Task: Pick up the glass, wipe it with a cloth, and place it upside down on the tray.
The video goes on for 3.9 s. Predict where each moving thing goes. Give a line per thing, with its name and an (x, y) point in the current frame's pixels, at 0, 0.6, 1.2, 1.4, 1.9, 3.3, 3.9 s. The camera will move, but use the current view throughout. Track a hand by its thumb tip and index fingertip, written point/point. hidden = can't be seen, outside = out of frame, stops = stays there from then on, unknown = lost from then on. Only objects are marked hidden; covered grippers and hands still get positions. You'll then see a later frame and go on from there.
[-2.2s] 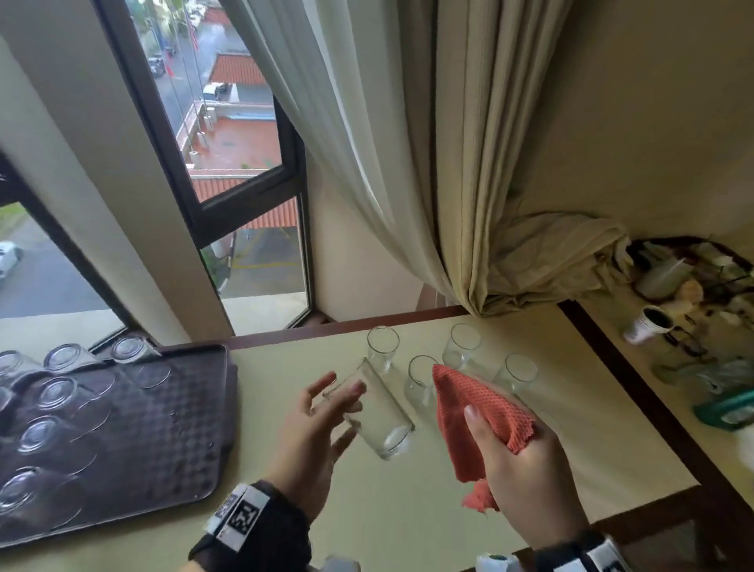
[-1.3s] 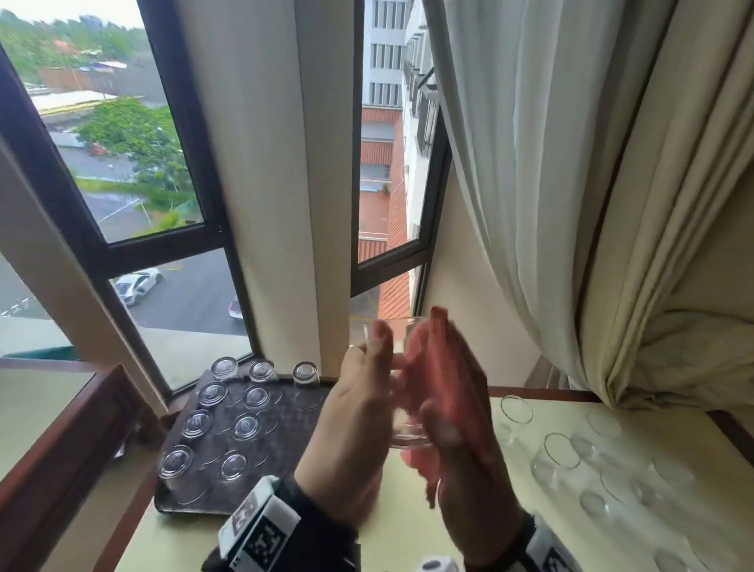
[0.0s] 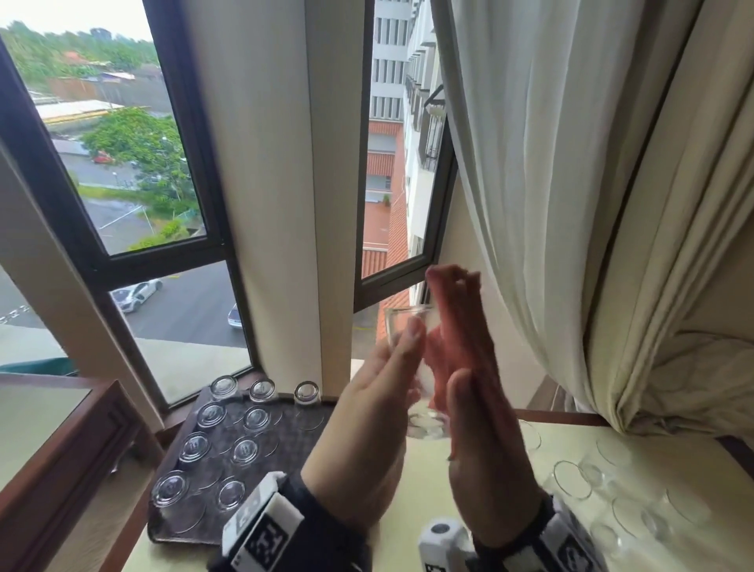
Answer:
clear drinking glass: (417, 372) (403, 336) (412, 339) (409, 330) (386, 318) (413, 329) (401, 328)
red cloth: (462, 348) (443, 365) (456, 338) (443, 383) (428, 406) (449, 347) (436, 364)
left hand: (417, 326)/(444, 338) (394, 284)/(414, 303) (420, 300)/(441, 314) (407, 301)/(416, 312) (388, 275)/(390, 286) (399, 298)/(418, 310) (438, 311)/(402, 321)
right hand: (461, 381)/(439, 319) (474, 434)/(404, 411) (461, 373)/(428, 318) (461, 392)/(435, 330) (438, 466)/(384, 416) (462, 364)/(433, 311) (456, 369)/(430, 312)

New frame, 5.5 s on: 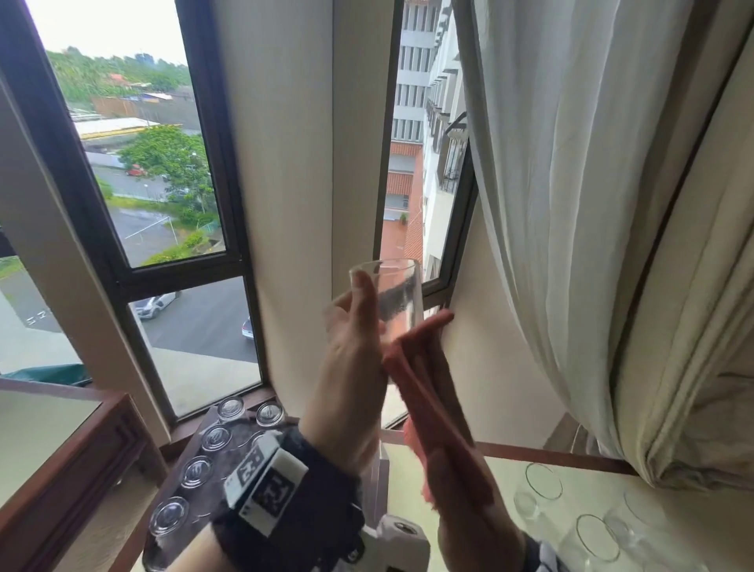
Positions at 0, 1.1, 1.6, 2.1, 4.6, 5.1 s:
clear drinking glass: (389, 316) (424, 359) (436, 376) hidden (423, 371) (419, 375)
red cloth: (430, 401) (468, 339) (484, 344) hidden hidden (453, 421)
left hand: (375, 282)/(394, 298) (412, 327)/(432, 326) (426, 347)/(445, 345) unknown
right hand: (444, 439)/(397, 388) (479, 381)/(461, 312) (472, 380)/(439, 371) unknown

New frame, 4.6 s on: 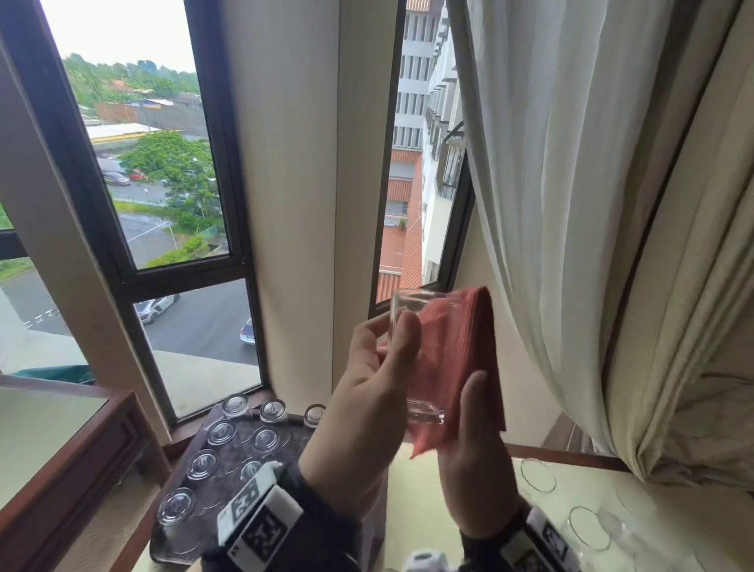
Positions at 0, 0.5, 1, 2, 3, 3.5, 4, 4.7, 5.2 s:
clear drinking glass: (423, 356) (419, 360) (394, 330) (428, 367) (448, 386) (442, 380) (444, 398) (453, 377) (403, 331)
red cloth: hidden (449, 400) (423, 438) (501, 322) (501, 336) (494, 324) (472, 335) (513, 363) (441, 388)
left hand: (414, 338)/(426, 335) (399, 326)/(421, 327) (427, 295)/(410, 302) (436, 418)/(394, 339) (451, 428)/(420, 351) (449, 421)/(415, 348) (449, 436)/(418, 361) (464, 381)/(470, 386) (413, 330)/(433, 339)

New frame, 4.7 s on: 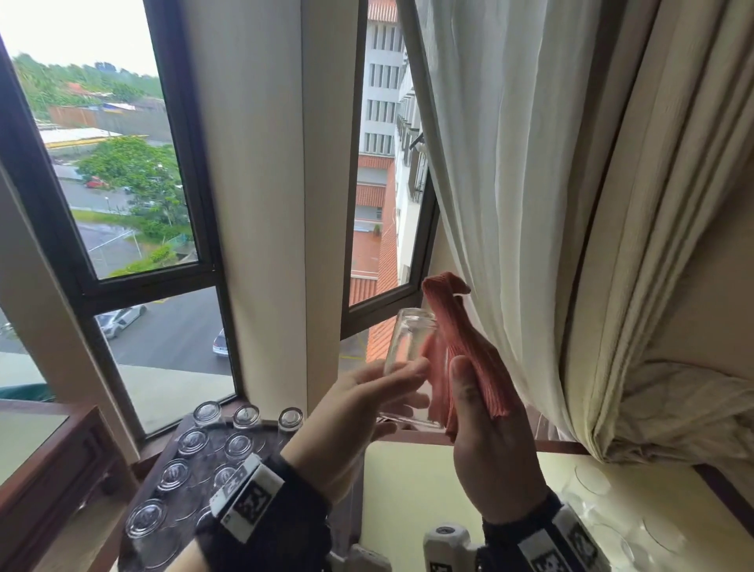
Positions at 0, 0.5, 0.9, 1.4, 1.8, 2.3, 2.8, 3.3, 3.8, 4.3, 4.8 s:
clear drinking glass: (412, 366) (366, 325) (359, 336) (390, 349) (405, 351) (417, 326) (412, 324) (401, 331) (425, 354) (422, 355) (420, 365)
red cloth: (463, 348) (401, 376) (392, 391) (398, 365) (403, 367) (416, 340) (411, 338) (450, 356) (431, 368) (425, 373) (424, 383)
left hand: (420, 367)/(429, 374) (373, 323)/(395, 333) (357, 329)/(385, 339) (402, 365)/(409, 361) (403, 359)/(421, 359) (425, 335)/(435, 349) (419, 328)/(424, 350) (398, 352)/(421, 346) (424, 333)/(422, 330) (418, 332)/(425, 348) (426, 333)/(426, 363)
right hand: (452, 373)/(443, 334) (382, 425)/(386, 362) (364, 429)/(369, 358) (369, 418)/(372, 396) (363, 436)/(351, 400) (394, 403)/(374, 369) (386, 395)/(373, 357) (434, 362)/(427, 394) (388, 402)/(392, 360) (396, 420)/(391, 402) (390, 429)/(394, 434)

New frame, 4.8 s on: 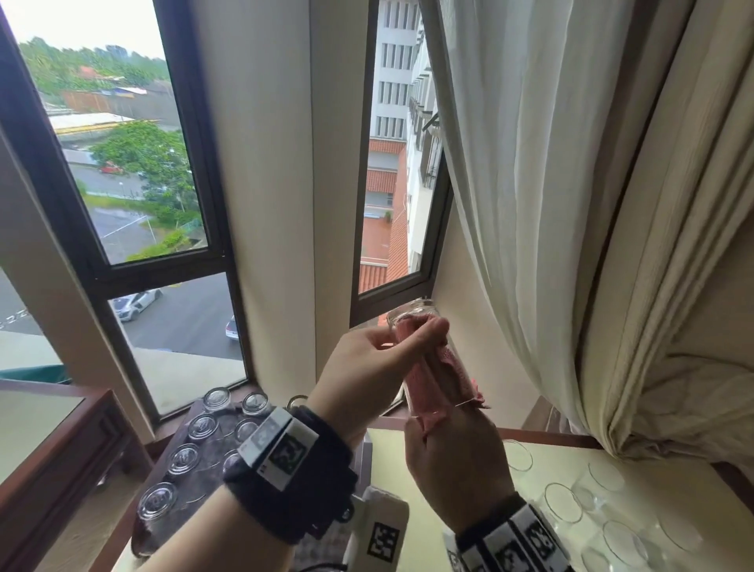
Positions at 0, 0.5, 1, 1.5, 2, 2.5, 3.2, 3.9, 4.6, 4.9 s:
clear drinking glass: (432, 360) (436, 354) (418, 359) (451, 370) (440, 377) (428, 377) (325, 383) (293, 452) stops
red cloth: (436, 377) (446, 385) (443, 386) (456, 383) (445, 390) (429, 391) (414, 452) (387, 497) (443, 500) (505, 500)
left hand: (439, 327)/(438, 357) (426, 331)/(442, 327) (434, 306)/(434, 346) (437, 345)/(448, 345) (432, 350)/(439, 366) (440, 351)/(428, 379) (320, 372)/(324, 366) (308, 458)/(285, 442) (309, 446)/(282, 434) (380, 457)/(339, 435)
right hand: (400, 425)/(403, 429) (478, 369)/(425, 362) (410, 418)/(416, 374) (392, 434)/(408, 420) (393, 439)/(400, 407) (381, 443)/(393, 423) (390, 473)/(385, 443) (388, 496)/(366, 473) (443, 509)/(425, 480) (501, 504)/(492, 482)

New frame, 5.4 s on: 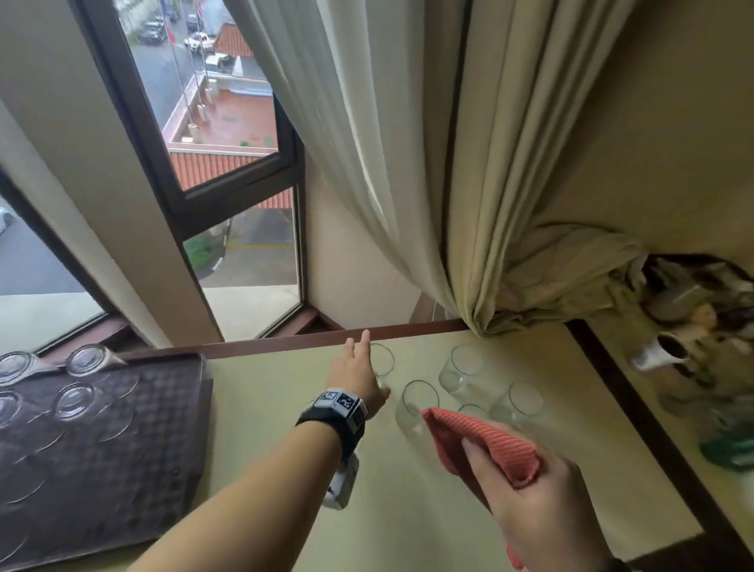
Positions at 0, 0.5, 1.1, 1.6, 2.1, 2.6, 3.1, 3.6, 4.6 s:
red cloth: (477, 448) (499, 434) (200, 348) (97, 341) (1, 320) (204, 259) (205, 256) (162, 326) (85, 513)
clear drinking glass: (378, 364) (367, 368) (198, 307) (88, 345) (79, 327) (171, 330) (143, 327) (117, 318) (76, 275)
left hand: (390, 382)/(363, 327) (384, 360)/(346, 337) (141, 248)/(244, 258) outside/(146, 220) outside/(131, 206) (106, 264)/(213, 245) (46, 224)/(196, 242) outside/(171, 245) outside/(128, 207)
right hand: (464, 453)/(462, 428) (485, 428)/(476, 401) (155, 428)/(204, 267) (20, 425)/(93, 207) outside (69, 312)/(193, 144) (81, 327)/(219, 154) (114, 354)/(204, 198) (102, 527)/(159, 299)

